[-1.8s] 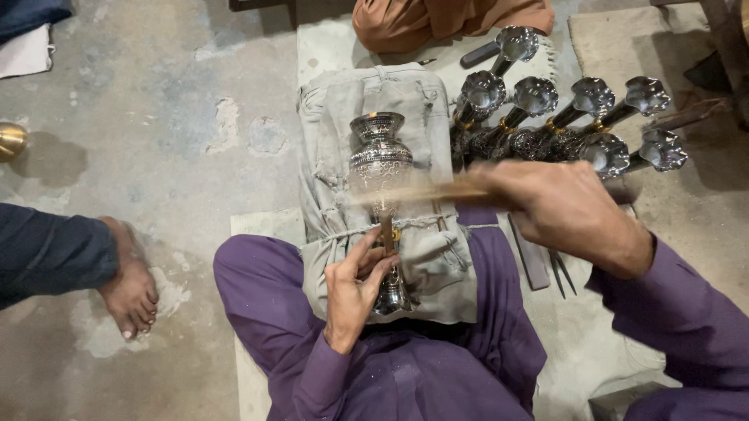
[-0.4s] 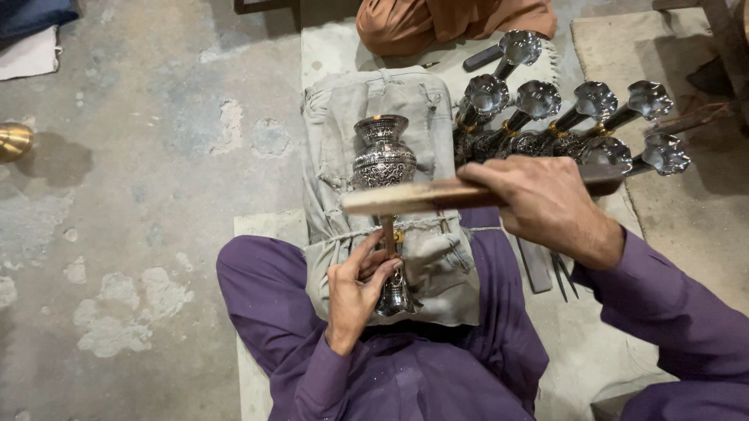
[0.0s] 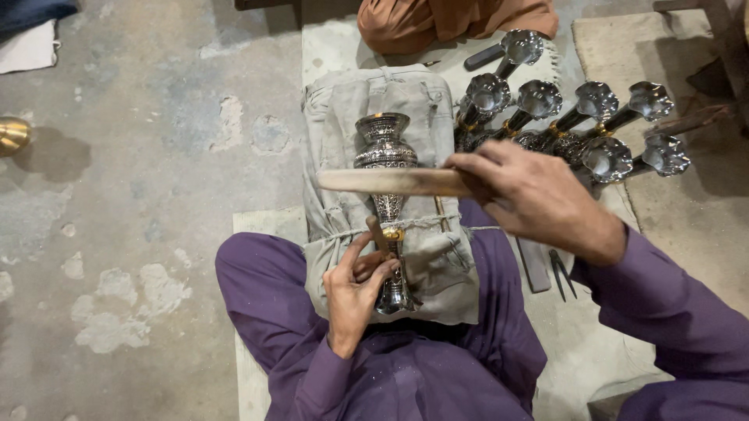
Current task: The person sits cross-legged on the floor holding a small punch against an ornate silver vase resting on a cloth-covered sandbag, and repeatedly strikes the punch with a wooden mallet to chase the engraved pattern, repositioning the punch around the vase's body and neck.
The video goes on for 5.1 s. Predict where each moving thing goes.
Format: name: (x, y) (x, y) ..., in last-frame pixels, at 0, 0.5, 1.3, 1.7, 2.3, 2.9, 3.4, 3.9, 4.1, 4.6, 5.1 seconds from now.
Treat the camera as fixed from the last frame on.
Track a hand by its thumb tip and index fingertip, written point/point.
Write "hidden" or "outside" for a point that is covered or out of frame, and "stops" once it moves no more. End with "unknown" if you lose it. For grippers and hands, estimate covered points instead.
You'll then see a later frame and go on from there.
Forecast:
long wooden mallet stick: (459, 182) (466, 194) (457, 179) (467, 187) (474, 181) (486, 187) (470, 162) (460, 150) (480, 175) (486, 180) (487, 185)
right hand: (477, 192)/(454, 161) (488, 196)/(434, 169) (478, 187)/(452, 159) (477, 194)/(444, 179) (496, 194)/(459, 170) (514, 191)/(468, 167) (494, 184)/(467, 148) (479, 175)/(466, 142) (484, 180)/(462, 152) (511, 183)/(472, 166) (515, 194)/(474, 175)

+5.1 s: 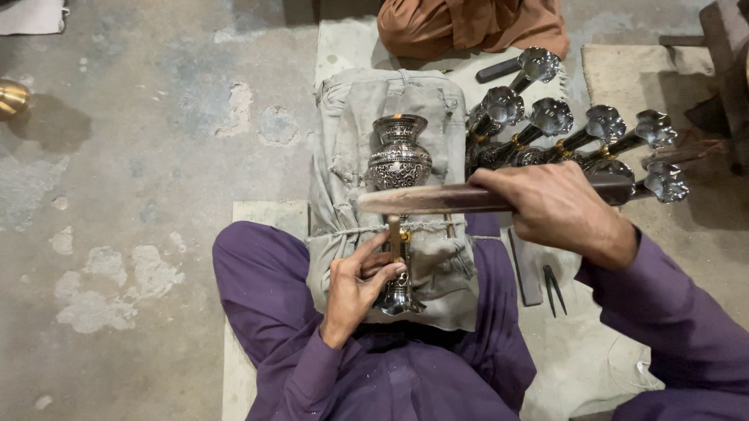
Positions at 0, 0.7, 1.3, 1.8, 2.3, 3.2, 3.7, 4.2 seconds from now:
long wooden mallet stick: (494, 195) (492, 190) (471, 182) (474, 188) (495, 193) (504, 193) (497, 166) (479, 161)
right hand: (521, 206)/(482, 185) (513, 198)/(479, 165) (487, 210)/(467, 160) (503, 207)/(465, 165) (512, 205)/(468, 172) (515, 208)/(478, 176) (508, 193)/(478, 150) (511, 194)/(486, 140)

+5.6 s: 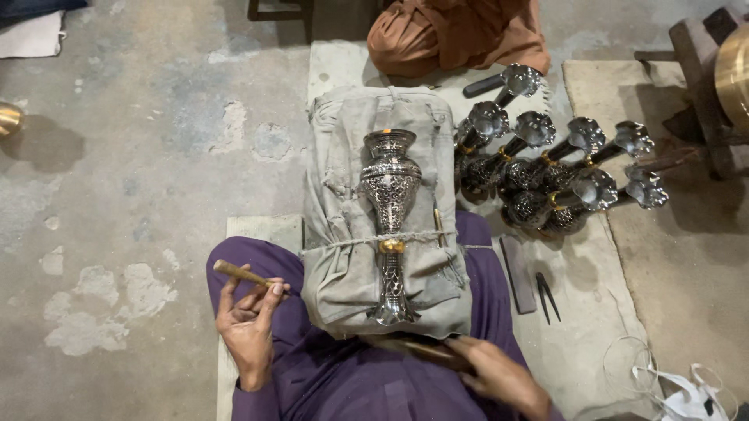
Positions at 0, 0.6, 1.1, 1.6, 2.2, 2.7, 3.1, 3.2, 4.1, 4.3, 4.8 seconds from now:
long wooden mallet stick: (431, 351) (434, 358) (434, 358) (434, 358) (434, 358) (434, 358) (434, 358) (420, 353) (540, 370) (568, 248) (509, 202)
small metal punch: (246, 275) (254, 279) (252, 276) (253, 276) (267, 271) (274, 268) (291, 260) (310, 252) (386, 231) stops
left hand: (276, 288)/(247, 265) (284, 291)/(256, 269) (283, 289)/(256, 268) (284, 289)/(257, 268) (292, 285)/(267, 261) (300, 283)/(275, 259) (315, 279)/(292, 256) (330, 274)/(311, 246) (390, 255)/(381, 224) stops

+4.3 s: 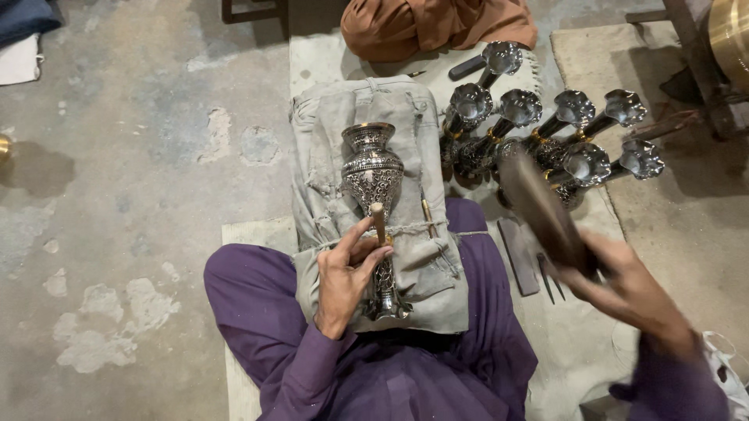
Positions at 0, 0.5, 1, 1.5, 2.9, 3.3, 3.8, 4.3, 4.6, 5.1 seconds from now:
long wooden mallet stick: (557, 229) (488, 189) (498, 191) (503, 195) (500, 193) (499, 193) (481, 179) (466, 172) (482, 184) (474, 176)
right hand: (555, 282)/(546, 244) (502, 213)/(486, 163) (504, 207)/(482, 166) (507, 211)/(483, 169) (508, 205)/(488, 161) (508, 201)/(484, 165) (505, 203)/(486, 159) (494, 200)/(476, 158) (505, 206)/(482, 157) (500, 202)/(483, 150)

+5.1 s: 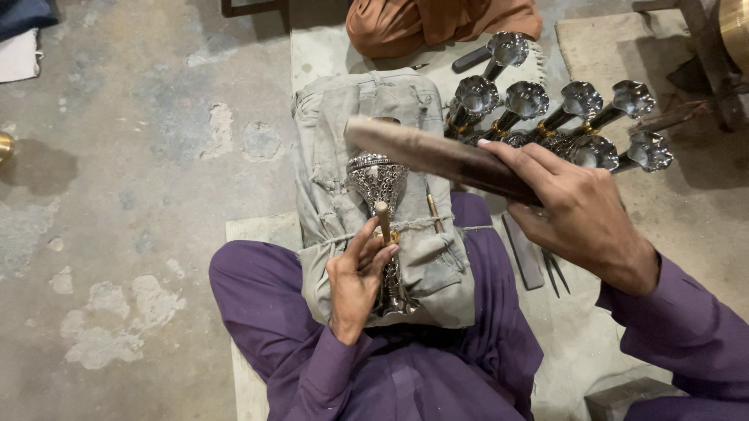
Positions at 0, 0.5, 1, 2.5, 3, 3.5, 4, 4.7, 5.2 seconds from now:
long wooden mallet stick: (482, 171) (483, 184) (491, 180) (507, 185) (505, 184) (480, 153) (476, 167) (488, 186) (472, 179)
right hand: (506, 196)/(490, 144) (503, 193)/(481, 157) (510, 198)/(491, 155) (507, 192)/(482, 160) (501, 197)/(483, 152) (502, 187)/(485, 147) (501, 178)/(476, 147) (494, 183)/(467, 165) (498, 197)/(461, 152)

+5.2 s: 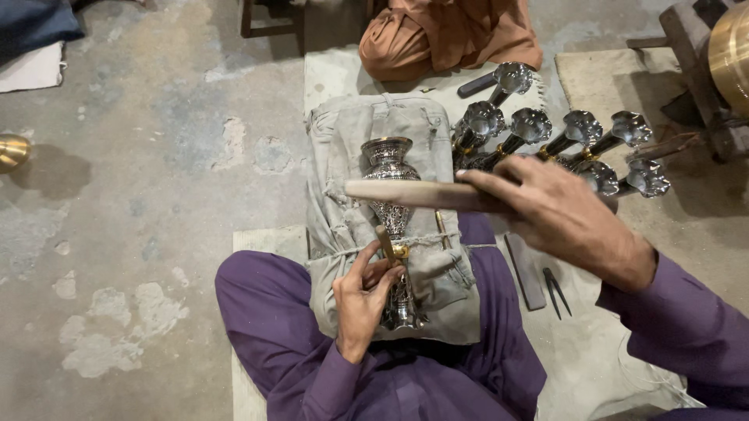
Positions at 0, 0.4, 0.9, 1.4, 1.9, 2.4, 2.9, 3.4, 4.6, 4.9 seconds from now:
long wooden mallet stick: (480, 198) (450, 195) (466, 205) (452, 193) (469, 202) (468, 206) (446, 181) (449, 190) (447, 192) (456, 198)
right hand: (504, 216)/(470, 172) (476, 198)/(444, 172) (484, 203)/(450, 187) (471, 200)/(445, 171) (486, 200)/(456, 181) (487, 202)/(461, 187) (474, 199)/(455, 176) (479, 201)/(447, 175) (476, 208)/(445, 176) (478, 210)/(450, 181)

